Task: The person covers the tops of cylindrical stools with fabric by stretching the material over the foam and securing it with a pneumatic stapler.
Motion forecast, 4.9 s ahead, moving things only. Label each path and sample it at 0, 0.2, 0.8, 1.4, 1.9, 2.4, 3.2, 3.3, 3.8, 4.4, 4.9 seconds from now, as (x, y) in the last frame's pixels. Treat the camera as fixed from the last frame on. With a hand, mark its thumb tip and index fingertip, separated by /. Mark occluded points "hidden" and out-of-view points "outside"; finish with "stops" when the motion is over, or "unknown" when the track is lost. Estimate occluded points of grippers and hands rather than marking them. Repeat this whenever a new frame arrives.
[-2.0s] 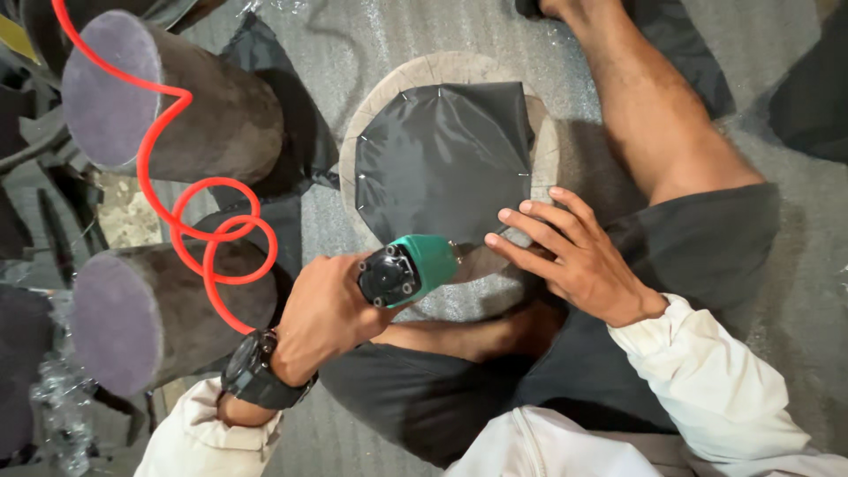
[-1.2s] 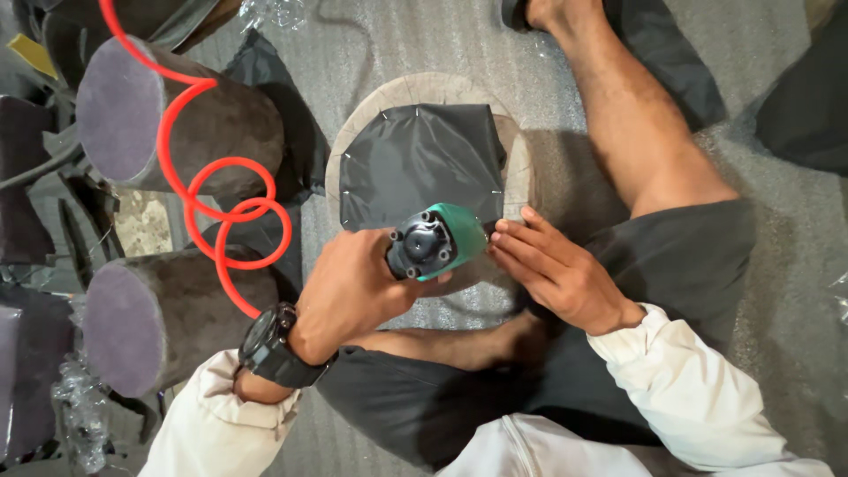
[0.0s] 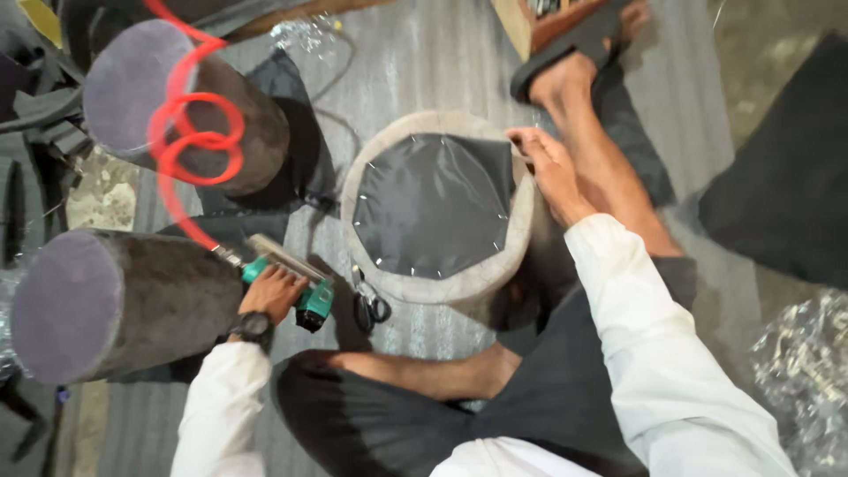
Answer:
green pneumatic stapler: (292, 282) (292, 261) (262, 242) (262, 242) (262, 242) (262, 242) (262, 242) (262, 242) (262, 242) (290, 238) (350, 326)
grey cylindrical stool with stapled black lining: (440, 212) (453, 218) (424, 207) (391, 223) (387, 220) (381, 212) (383, 211) (384, 211) (400, 203) (451, 206) (476, 189)
left hand: (292, 290)/(303, 273) (304, 291)/(304, 258) (353, 146)/(355, 133) (381, 269)/(381, 254) (371, 264)/(373, 254) (373, 272)/(377, 262) (372, 290)/(376, 270) (377, 297)/(380, 274) (341, 311)/(346, 287) (265, 254)/(289, 245) (320, 345)/(344, 296)
right hand: (531, 138)/(512, 142) (532, 102)/(522, 96) (469, 289)/(499, 249) (413, 268)/(404, 250) (419, 270)/(401, 265) (422, 268)/(407, 265) (427, 280)/(406, 266) (431, 286)/(408, 268) (439, 307)/(413, 272) (544, 292)/(502, 271) (508, 295)/(513, 256)

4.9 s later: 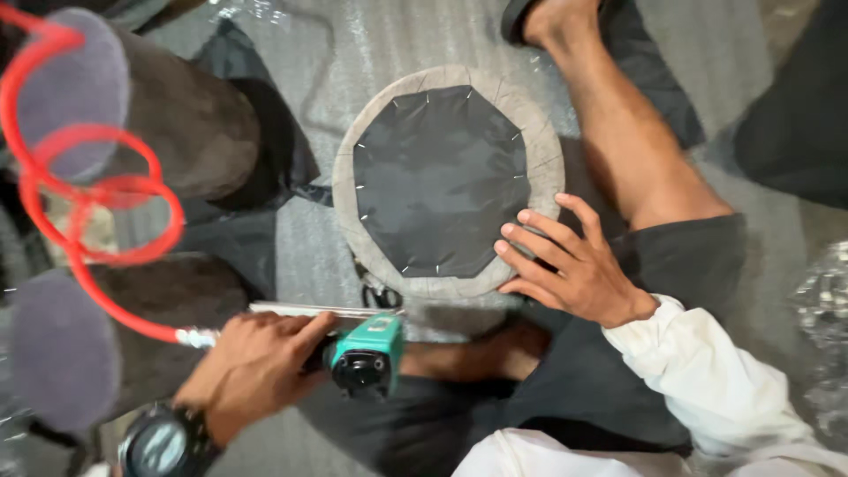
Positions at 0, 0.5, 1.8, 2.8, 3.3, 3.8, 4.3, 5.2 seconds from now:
green pneumatic stapler: (347, 347) (415, 290) (418, 281) (254, 378) stops
grey cylindrical stool with stapled black lining: (448, 183) (452, 186) (447, 188) (419, 256) (434, 316) (393, 344) outside outside
left hand: (320, 373)/(335, 317) (425, 328)/(392, 310) (394, 313)/(382, 266) (349, 307)/(350, 276) (357, 336)/(359, 292) (321, 357)/(354, 313) outside (108, 473)/outside
right hand: (502, 286)/(499, 246) (503, 280)/(497, 244) (532, 267)/(540, 241) (520, 197)/(500, 172) (504, 196)/(484, 173) (453, 217)/(435, 186) outside/(147, 433) outside

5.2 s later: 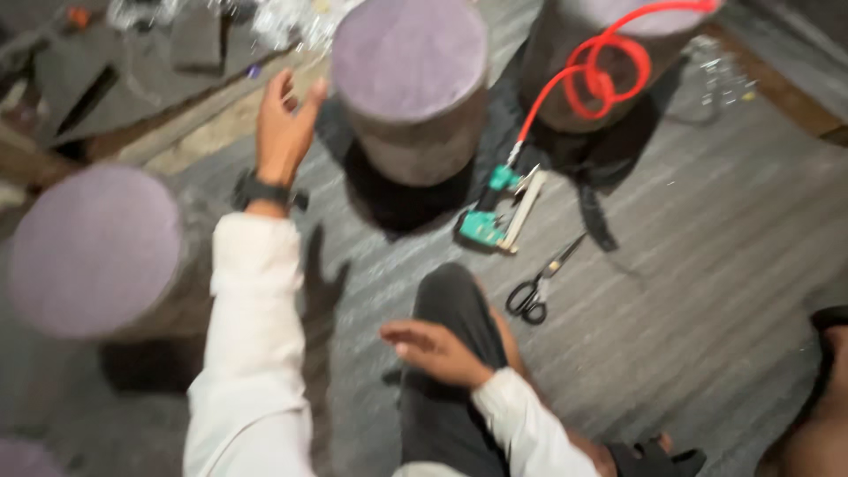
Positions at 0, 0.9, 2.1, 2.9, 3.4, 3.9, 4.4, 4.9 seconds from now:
grey cylindrical stool with purple top: (411, 82) (428, 151) (725, 377) (725, 377) hidden hidden hidden hidden
black fabric sheet: (391, 199) (391, 199) (380, 198) (649, 451) (685, 378) (678, 345) (708, 346) (710, 344)
left hand: (318, 95)/(288, 77) (321, 164)/(340, 138) (360, 240)/(364, 229) (678, 236)/(651, 228) (682, 343)/(725, 304) (661, 350)/(703, 289) (652, 370)/(700, 304) (583, 339)/(595, 313)
right hand: (401, 351)/(386, 331) (523, 190)/(514, 156) (415, 294)/(467, 240) outside (743, 407)/(808, 380) (699, 358)/(765, 322) (715, 372)/(786, 337) outside

